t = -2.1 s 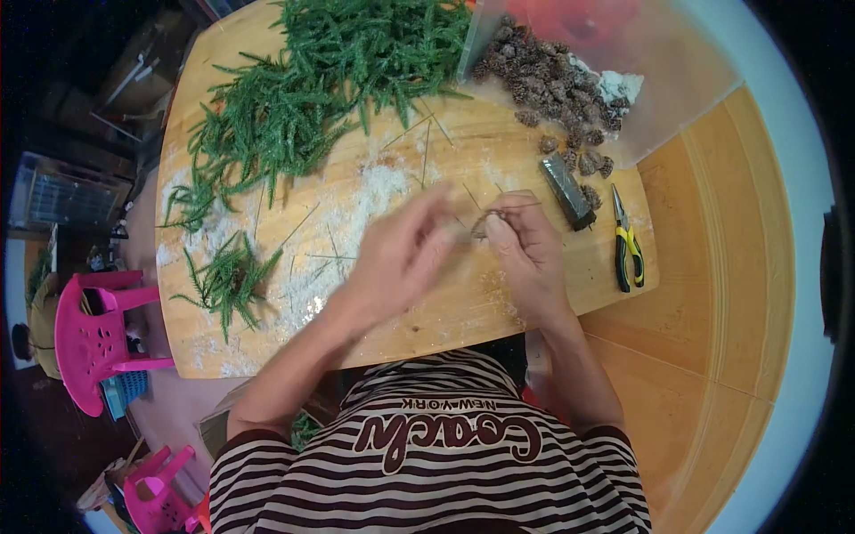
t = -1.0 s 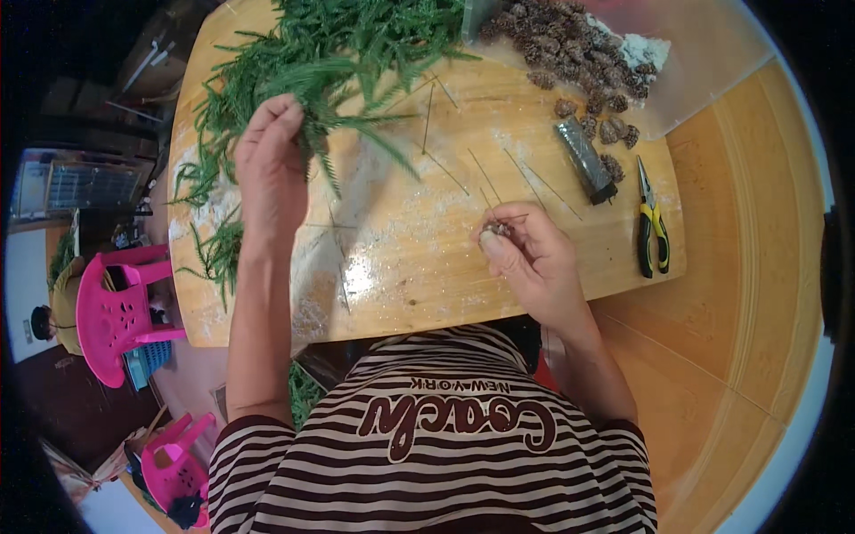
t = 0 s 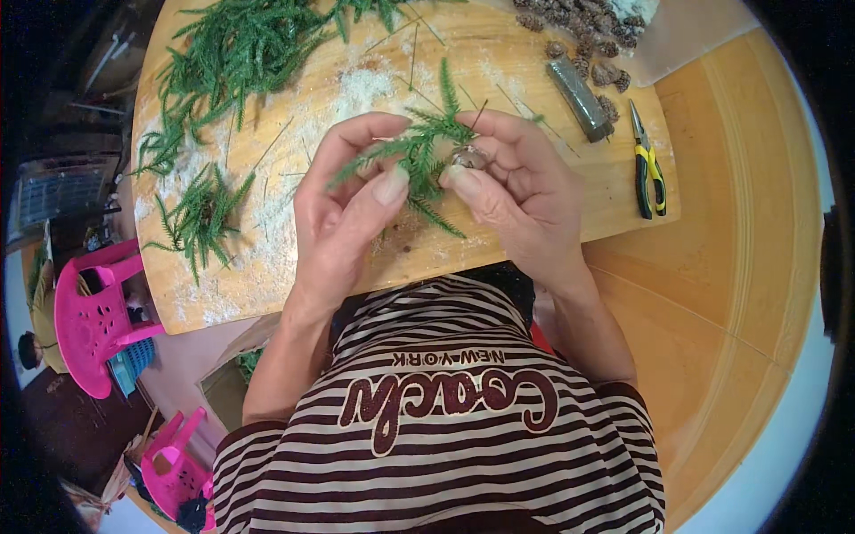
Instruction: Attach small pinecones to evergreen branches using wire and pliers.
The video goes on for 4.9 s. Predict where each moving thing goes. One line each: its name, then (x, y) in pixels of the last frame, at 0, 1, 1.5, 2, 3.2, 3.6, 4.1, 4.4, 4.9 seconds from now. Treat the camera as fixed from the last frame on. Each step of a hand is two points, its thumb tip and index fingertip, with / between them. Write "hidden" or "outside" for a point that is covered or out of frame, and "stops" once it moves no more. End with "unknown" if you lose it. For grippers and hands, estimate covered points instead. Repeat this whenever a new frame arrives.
small brown pinecone with wire: (468, 159) (482, 208) (496, 196) (477, 190) (473, 206) (461, 201) (460, 209) (453, 216) (450, 232)
green evergreen sprig: (421, 150) (416, 161) (430, 162) (443, 167) (446, 173) (440, 167) (435, 173) (430, 180) (430, 195)
left hand: (395, 161)/(400, 130) (383, 156)/(388, 137) (408, 179)/(399, 157) (428, 191)/(416, 172) (451, 199)/(444, 184) (447, 190)/(434, 173) (442, 192)/(431, 179) (439, 197)/(423, 184) (442, 218)/(429, 202)
right hand: (462, 177)/(463, 114) (481, 221)/(477, 197) (494, 209)/(493, 176) (468, 204)/(487, 139) (458, 221)/(474, 145) (447, 219)/(465, 142) (444, 223)/(454, 149) (464, 221)/(471, 144) (474, 194)/(467, 176)

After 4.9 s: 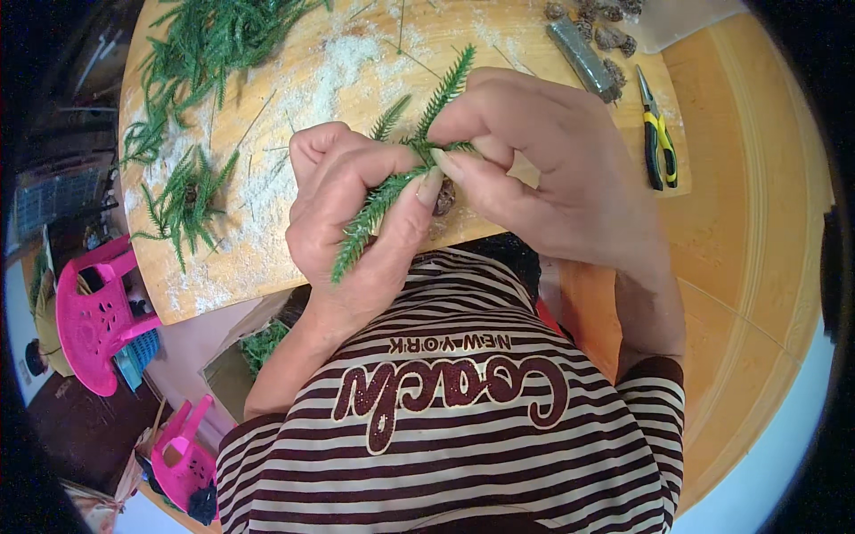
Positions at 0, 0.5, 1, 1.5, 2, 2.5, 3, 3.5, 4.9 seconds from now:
small brown pinecone with wire: (442, 198) (451, 198) (437, 196) (428, 196) (422, 226) (418, 236) (419, 235) (420, 233) hidden
green evergreen sprig: (417, 158) (425, 161) (404, 159) (410, 158) (422, 183) (418, 196) (439, 193) (436, 205) (408, 188)
left hand: (433, 182)/(416, 165) (439, 184)/(428, 169) (420, 182)/(414, 165) (418, 183)/(409, 168) (416, 210)/(412, 184) (415, 224)/(410, 197) (429, 228)/(427, 203) (424, 215)/(425, 194) (417, 211)/(423, 188)
right hand: (468, 155)/(459, 133) (472, 158)/(464, 145) (438, 158)/(442, 155) (430, 136)/(439, 139) (440, 134)/(434, 134) (431, 164)/(421, 164) (430, 159)/(447, 169) (474, 186)/(457, 167) (485, 211)/(466, 186)

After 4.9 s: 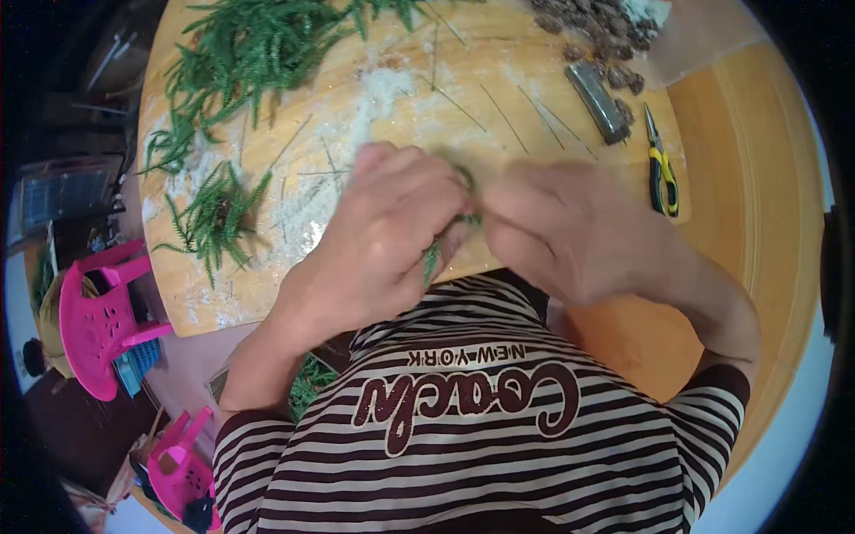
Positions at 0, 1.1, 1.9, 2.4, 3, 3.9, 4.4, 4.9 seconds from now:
small brown pinecone with wire: hidden (438, 289) (453, 287) (458, 294) (462, 289) (462, 261) (439, 229) (441, 205)
green evergreen sprig: (452, 224) (451, 264) (472, 268) (457, 254) (494, 264) (482, 225) (464, 191) (458, 170)
left hand: (458, 245)/(467, 226) (453, 262)/(466, 240) (462, 268)/(471, 244) (461, 281)/(470, 257) (472, 255)/(486, 224) (473, 222)/(476, 204) (447, 184)/(453, 174) (432, 159)/(436, 144)
right hand: (518, 247)/(504, 225) (517, 269)/(485, 251) (523, 255)/(537, 241) (514, 265)/(528, 265) (522, 252)/(515, 225) (485, 195)/(488, 191) (650, 158)/(652, 159) (655, 198)/(670, 188)

